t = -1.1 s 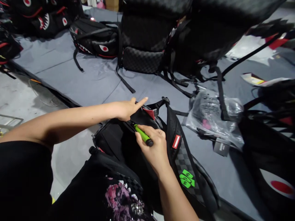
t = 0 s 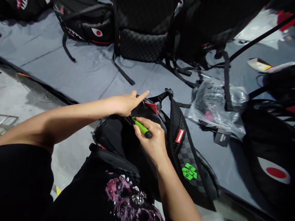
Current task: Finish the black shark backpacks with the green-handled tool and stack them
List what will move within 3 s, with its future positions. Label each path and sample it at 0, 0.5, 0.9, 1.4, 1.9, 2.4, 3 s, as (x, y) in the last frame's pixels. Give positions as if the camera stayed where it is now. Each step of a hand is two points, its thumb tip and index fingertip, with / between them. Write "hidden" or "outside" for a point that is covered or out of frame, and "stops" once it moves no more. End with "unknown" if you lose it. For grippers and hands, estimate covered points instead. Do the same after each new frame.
green-handled tool: (142, 127) (142, 127) (139, 125) (142, 124) (232, 140) (236, 143) (206, 153)
black backpack with green strap patch: (152, 150) (151, 149) (149, 148) (147, 148) (143, 146) (144, 146) (146, 154)
left hand: (128, 112)/(148, 91) (129, 112)/(148, 91) (129, 111)/(147, 91) (129, 110)/(145, 91) (130, 109)/(143, 90) (130, 109)/(142, 90) (129, 113)/(146, 92)
right hand: (135, 125)/(132, 119) (135, 124)/(134, 119) (134, 124)/(132, 118) (135, 125)/(133, 119) (228, 140)/(229, 138) (234, 142)/(229, 140) (202, 142)/(189, 135)

